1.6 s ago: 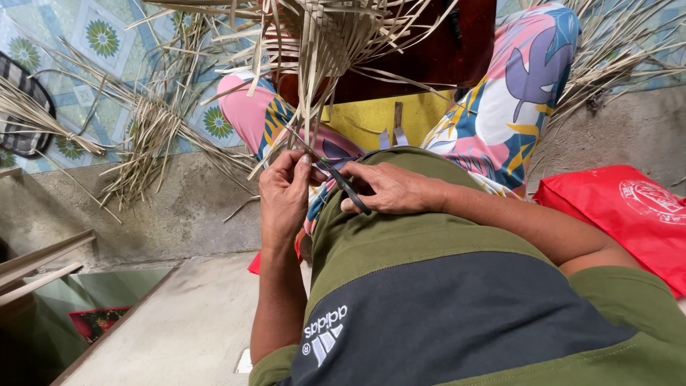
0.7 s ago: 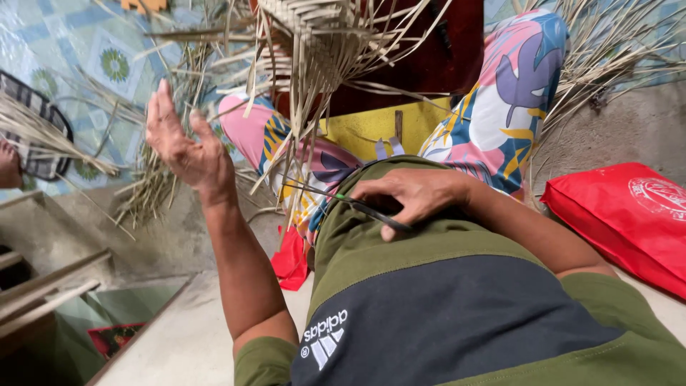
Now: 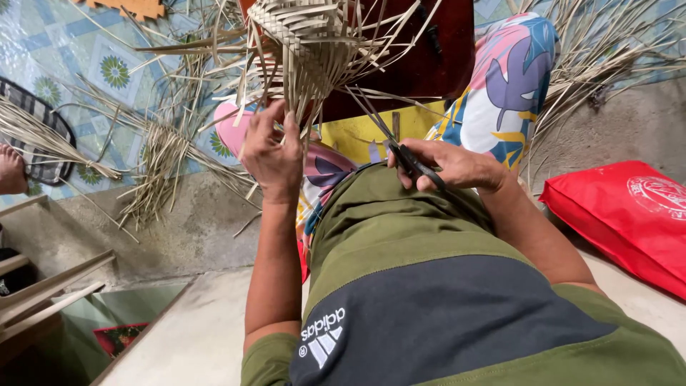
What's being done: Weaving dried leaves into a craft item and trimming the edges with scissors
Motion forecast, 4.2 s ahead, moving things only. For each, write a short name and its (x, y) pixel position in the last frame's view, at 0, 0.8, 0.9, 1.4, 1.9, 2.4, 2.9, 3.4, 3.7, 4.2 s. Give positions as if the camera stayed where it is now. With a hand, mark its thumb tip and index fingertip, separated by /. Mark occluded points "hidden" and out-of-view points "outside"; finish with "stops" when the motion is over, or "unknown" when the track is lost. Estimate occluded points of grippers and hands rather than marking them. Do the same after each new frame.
black-handled scissors: (394, 144) (391, 141) (389, 142) (370, 163) (369, 166) (369, 170) (339, 198) (331, 197) (322, 198) (317, 198)
woven dried-leaf craft: (305, 45) (300, 56) (303, 55) (302, 57) (303, 56) (301, 55) (294, 61) stops
left hand: (289, 112)/(281, 101) (296, 102)/(297, 108) (298, 111)/(300, 115) (292, 167)/(293, 148) (283, 173)/(290, 163) (290, 157)/(293, 154) (279, 184)/(281, 180) (297, 187)/(298, 187) stops
right hand: (416, 191)/(395, 175) (412, 181)/(387, 162) (408, 181)/(384, 162) (382, 194)/(379, 173) (386, 198)/(381, 183) (387, 203)/(384, 196) (359, 237)/(361, 221) (347, 231)/(356, 222) (333, 238)/(342, 225) (325, 236)/(331, 222)

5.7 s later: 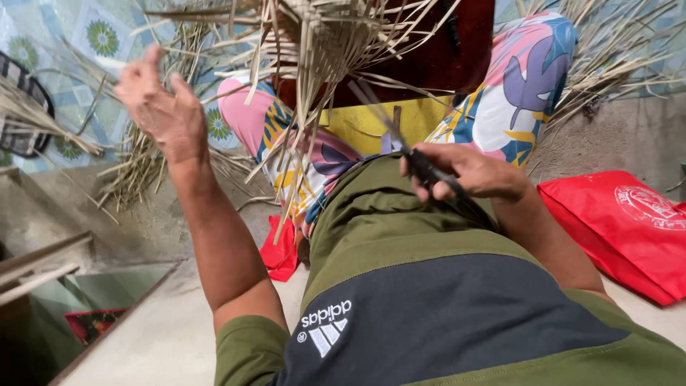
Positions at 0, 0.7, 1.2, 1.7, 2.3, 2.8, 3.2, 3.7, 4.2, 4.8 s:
black-handled scissors: (405, 149) (444, 100) (321, 17) outside (424, 13) (368, 102) (348, 133) (319, 140) (310, 137) (311, 144)
woven dried-leaf craft: (330, 30) (340, 16) (289, 14) (273, 15) (329, 4) (333, 10) (333, 20) (329, 35) stops
left hand: (179, 79)/(179, 62) (322, 54)/(316, 57) (233, 57)/(297, 76) (208, 132)/(212, 124) (307, 41)/(298, 30) (286, 85)/(299, 90) (290, 108)/(304, 112) (292, 126)/(309, 137) (297, 129)/(313, 145) (297, 130)/(311, 148)
right hand: (438, 196)/(403, 176) (459, 144)/(430, 133) (302, 47)/outside (297, 26)/outside (402, 70)/(397, 42) (375, 144)/(366, 122) (361, 165)/(355, 153) (332, 175)/(326, 166) (310, 178)/(302, 164) (309, 180)/(301, 163)

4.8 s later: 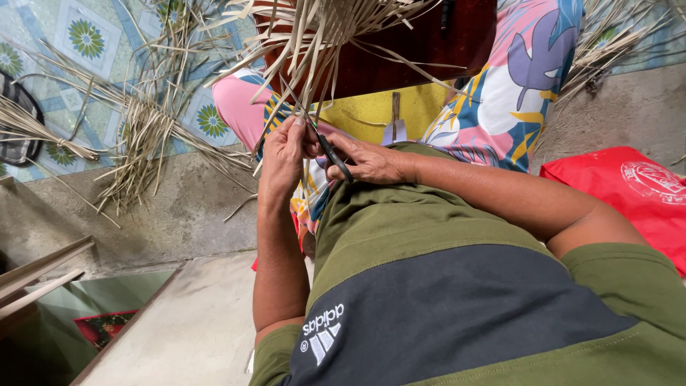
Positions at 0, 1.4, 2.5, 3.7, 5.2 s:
black-handled scissors: (318, 133) (349, 155) (438, 61) (384, 120) (319, 165)
woven dried-leaf craft: (330, 11) (335, 6) outside (339, 3) (323, 15)
left hand: (302, 119)/(317, 138) (173, 80)/(193, 86) (322, 33)/(321, 23) (316, 146)/(317, 144) (307, 150)/(313, 153)
right hand: (320, 171)/(309, 154) (361, 181)/(344, 160) (446, 107)/(420, 94) (399, 158)/(386, 145) (321, 201)/(321, 191)

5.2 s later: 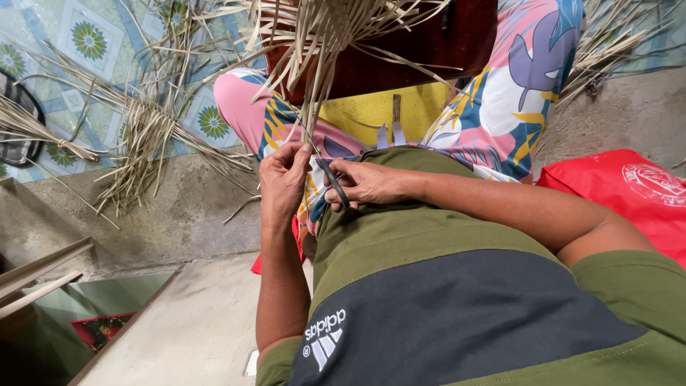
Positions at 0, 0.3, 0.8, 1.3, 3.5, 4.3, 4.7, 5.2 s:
black-handled scissors: (322, 163) (321, 163) (321, 160) outside outside hidden hidden hidden
woven dried-leaf craft: (327, 13) (327, 16) (333, 9) outside (329, 50) (342, 22) (350, 28) (353, 27)
thin black weaving tool: (445, 15) (445, 15) (445, 15) (445, 15) (445, 15) outside outside (438, 24)
left hand: (309, 148)/(315, 151) (305, 148)/(312, 150) (304, 150)/(312, 148) (149, 13)/outside (297, 64)/(293, 69) (319, 45)/(333, 52) (339, 58)/(339, 59) (351, 55)/(353, 56)
right hand: (323, 199)/(323, 190) (323, 200)/(323, 189) (328, 203)/(324, 190) outside outside outside outside (436, 44)/(415, 36)

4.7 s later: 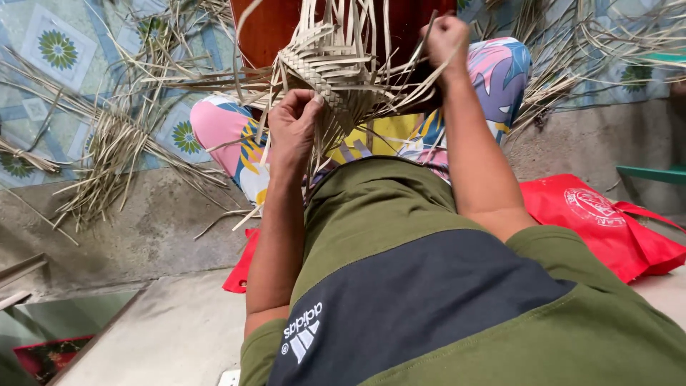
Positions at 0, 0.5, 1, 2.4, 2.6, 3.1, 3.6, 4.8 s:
thin black weaving tool: (424, 45) (407, 69) (383, 103) (359, 103) (356, 102) (355, 95) (352, 103) (351, 92)
left hand: (320, 98)/(319, 99) (330, 95)/(332, 97) (336, 92)/(336, 98) (343, 97)/(339, 105) (338, 100)/(337, 105) (340, 101)/(339, 105) (330, 108)/(338, 114) (334, 81)/(326, 100)
right hand: (432, 28)/(430, 31) (405, 94)/(387, 87) (385, 107)/(361, 93) (381, 112)/(362, 98) (380, 109)/(359, 97) (381, 104)/(356, 89) (384, 103)/(356, 98) (367, 95)/(355, 91)

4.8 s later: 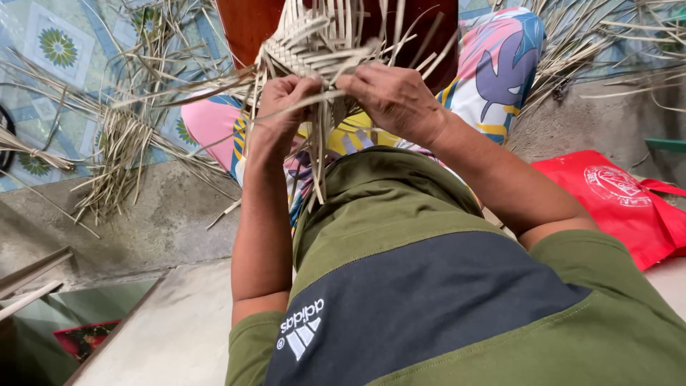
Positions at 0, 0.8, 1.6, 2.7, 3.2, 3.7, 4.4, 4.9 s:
woven dried-leaf craft: (311, 56) (310, 63) (310, 62) (310, 61) (306, 61) (313, 61) (311, 58) (323, 63)
thin black weaving tool: (337, 86) (334, 88) (339, 90) (328, 92) (349, 89) (366, 98) (410, 79) (407, 82)
left hand: (316, 75)/(309, 96) (304, 104)/(309, 105) (308, 93)/(305, 94) (310, 85)/(309, 92) (313, 85)/(308, 99) (321, 92)/(314, 101) (307, 82)/(305, 88) (330, 82)/(325, 99)
right hand: (353, 89)/(339, 85) (352, 87)/(337, 87) (354, 91)/(339, 84) (352, 94)/(331, 87) (377, 88)/(353, 83) (384, 102)/(368, 92) (444, 82)/(417, 75) (427, 90)/(413, 79)

